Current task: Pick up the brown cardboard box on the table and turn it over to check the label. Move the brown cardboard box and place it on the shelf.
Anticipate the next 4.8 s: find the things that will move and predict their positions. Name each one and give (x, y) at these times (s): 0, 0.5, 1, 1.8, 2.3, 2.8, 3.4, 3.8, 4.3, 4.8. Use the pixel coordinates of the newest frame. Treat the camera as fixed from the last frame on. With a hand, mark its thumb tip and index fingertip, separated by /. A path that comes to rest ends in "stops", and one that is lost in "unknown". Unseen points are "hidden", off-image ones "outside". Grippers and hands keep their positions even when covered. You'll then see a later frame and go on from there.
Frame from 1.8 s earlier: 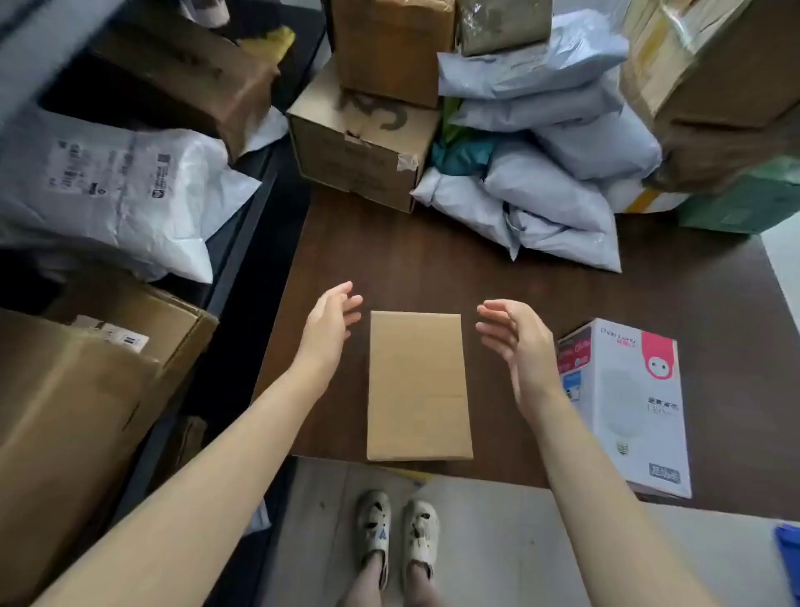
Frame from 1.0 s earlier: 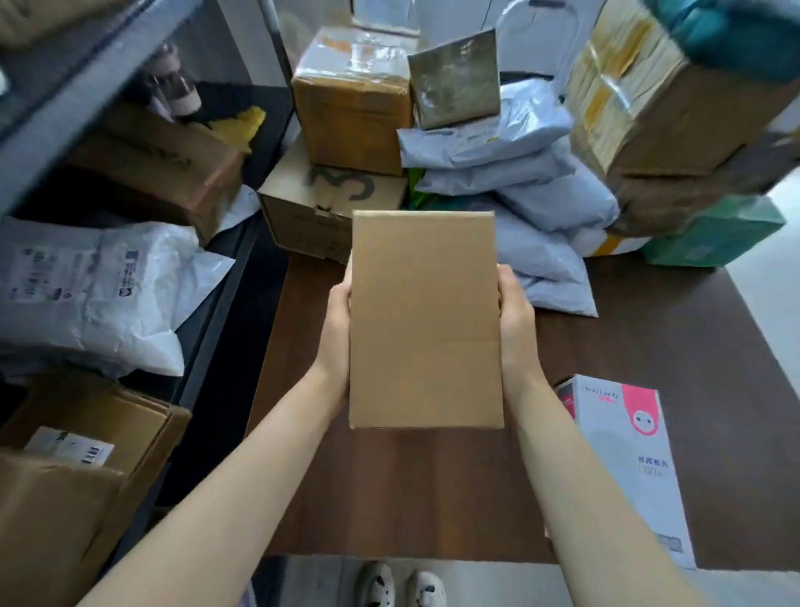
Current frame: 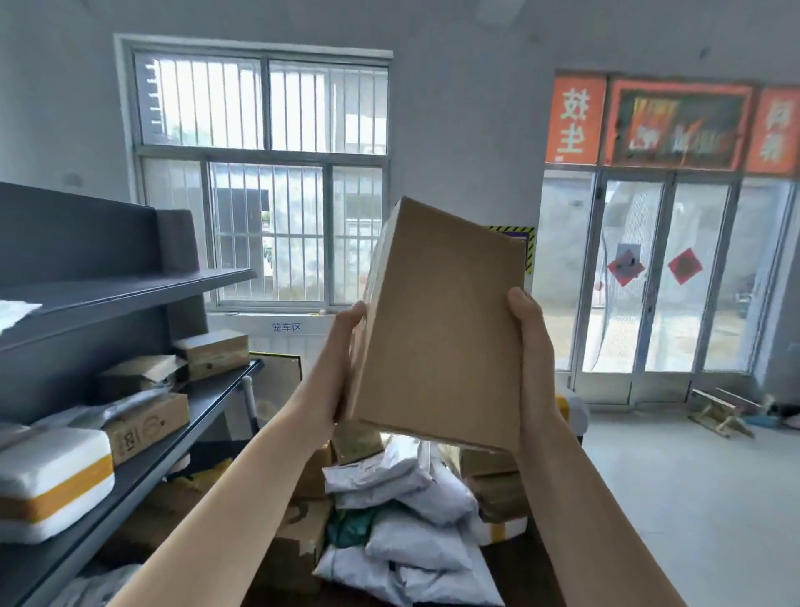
brown cardboard box: (438, 328) (445, 332) (419, 330) (404, 301) (363, 280) (294, 442) hidden hidden hidden hidden
left hand: (363, 293)/(400, 315) (372, 293)/(404, 294) (369, 331)/(398, 347) (358, 292)/(359, 273) (317, 275)/(307, 230) (97, 400)/(76, 323) unknown
right hand: (499, 287)/(486, 284) (479, 309)/(472, 289) (476, 311)/(479, 274) (453, 289)/(469, 252) (428, 279)/(434, 240) (325, 352)/(324, 279) unknown

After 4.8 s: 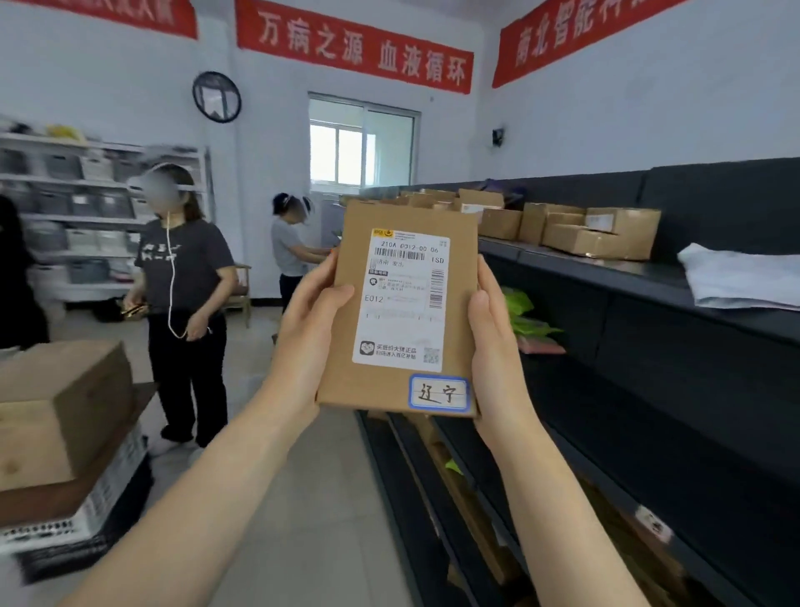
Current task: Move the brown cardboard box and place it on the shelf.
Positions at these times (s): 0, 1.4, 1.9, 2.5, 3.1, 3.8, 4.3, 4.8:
brown cardboard box: (402, 308) (313, 248) (343, 256) (353, 290) (404, 353) (424, 367) (413, 354) (413, 354)
left hand: (345, 288)/(347, 251) (296, 241)/(297, 230) (338, 251)/(344, 245) (355, 286)/(362, 280) (403, 342)/(409, 338) (424, 353)/(432, 353) (406, 326)/(409, 324) (402, 304)/(398, 309)
right hand: (472, 285)/(475, 252) (331, 241)/(335, 232) (358, 255)/(369, 251) (362, 290)/(372, 286) (415, 356)/(422, 353) (437, 365)/(448, 371) (418, 331)/(417, 336) (394, 319)/(392, 320)

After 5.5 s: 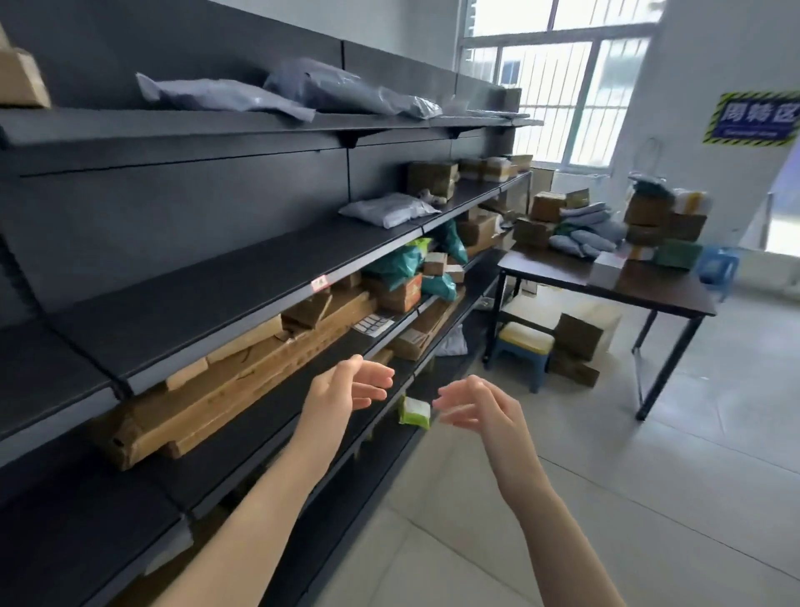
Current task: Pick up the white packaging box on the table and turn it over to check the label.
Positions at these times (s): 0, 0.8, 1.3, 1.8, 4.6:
white and pink LED bulb box: (608, 269) (608, 269) (608, 269) (608, 269) (653, 121)
left hand: (356, 355)/(393, 375) (563, 238)/(575, 256) (584, 208)/(601, 216) (593, 201)/(605, 207) (643, 112)/(643, 113)
right hand: (471, 377)/(438, 397) (617, 261)/(591, 269) (642, 226)/(624, 229) (631, 205)/(619, 207) (675, 112)/(675, 109)

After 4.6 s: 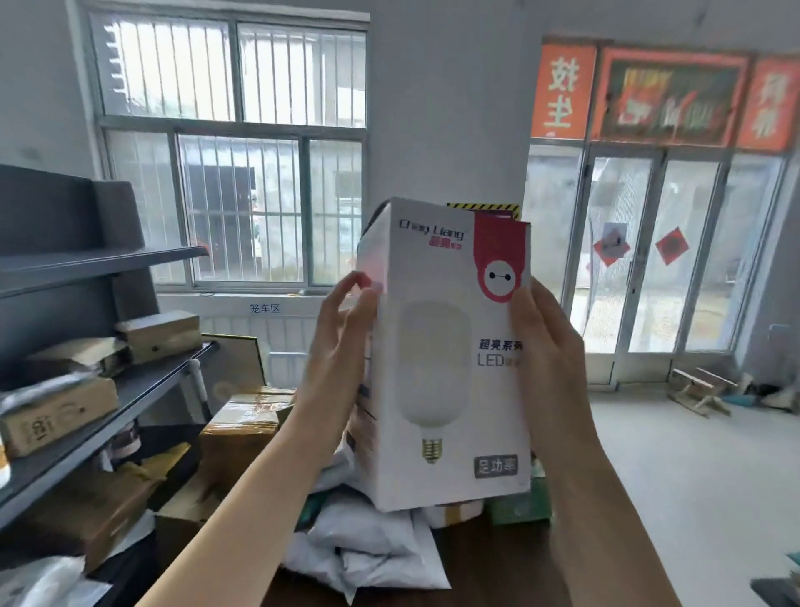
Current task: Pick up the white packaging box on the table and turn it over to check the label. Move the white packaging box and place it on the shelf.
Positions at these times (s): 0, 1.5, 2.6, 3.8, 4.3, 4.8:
white and pink LED bulb box: (446, 354) (462, 338) (450, 359) hidden hidden hidden
left hand: (374, 280)/(373, 270) (411, 295)/(397, 246) (362, 311)/(362, 265) unknown
right hand: (515, 281)/(499, 263) (500, 331)/(496, 286) (482, 330)/(481, 275) unknown

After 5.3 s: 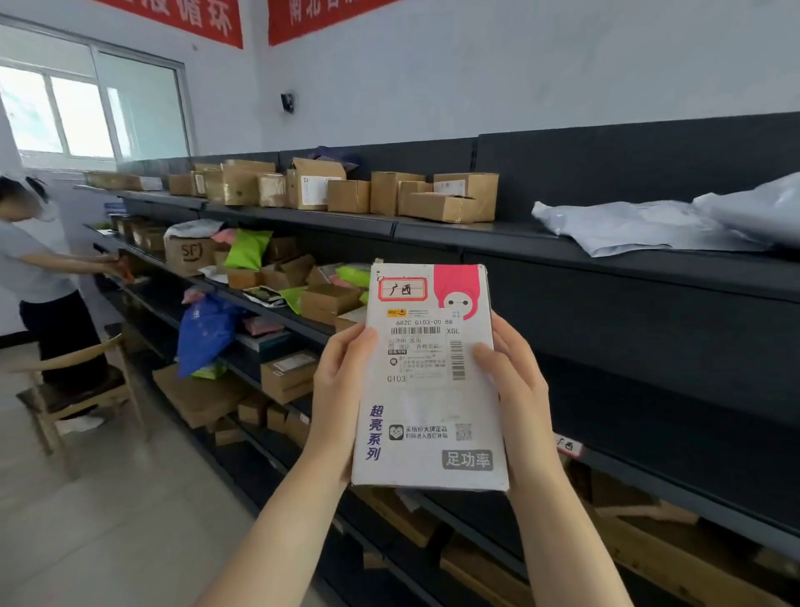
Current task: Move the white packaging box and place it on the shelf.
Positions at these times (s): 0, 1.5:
white and pink LED bulb box: (429, 375) (494, 346)
left hand: (379, 333)/(382, 325) (482, 312)/(484, 324)
right hand: (473, 350)/(477, 313) (513, 321)/(516, 325)

